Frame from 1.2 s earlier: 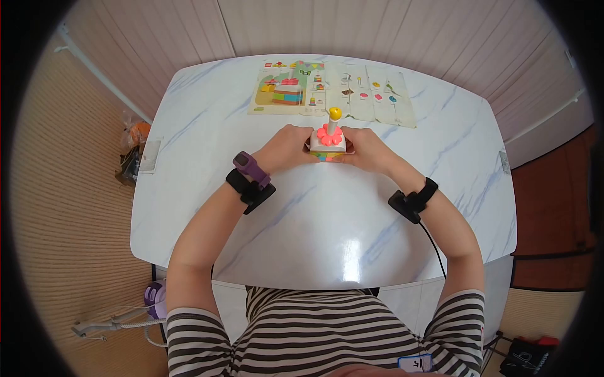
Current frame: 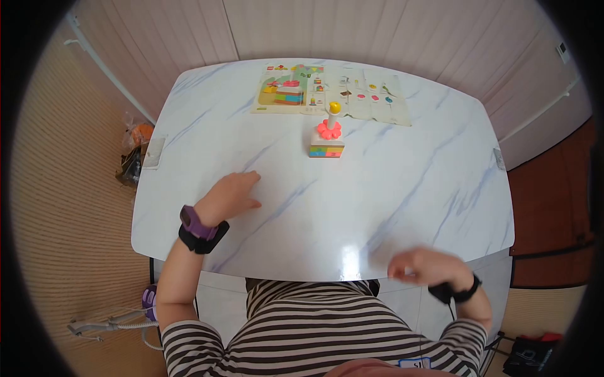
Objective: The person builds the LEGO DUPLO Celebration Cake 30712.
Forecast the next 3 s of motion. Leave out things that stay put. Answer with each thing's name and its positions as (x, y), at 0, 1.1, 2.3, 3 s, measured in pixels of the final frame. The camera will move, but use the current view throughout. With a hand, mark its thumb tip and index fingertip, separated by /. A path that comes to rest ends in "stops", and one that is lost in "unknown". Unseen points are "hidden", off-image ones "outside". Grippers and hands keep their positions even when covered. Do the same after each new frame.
left hand: (255, 204)/(257, 177) (262, 229)/(255, 196) stops
right hand: (398, 279)/(392, 276) (369, 295)/(370, 290) (367, 305)/(369, 296) (375, 305)/(382, 295)

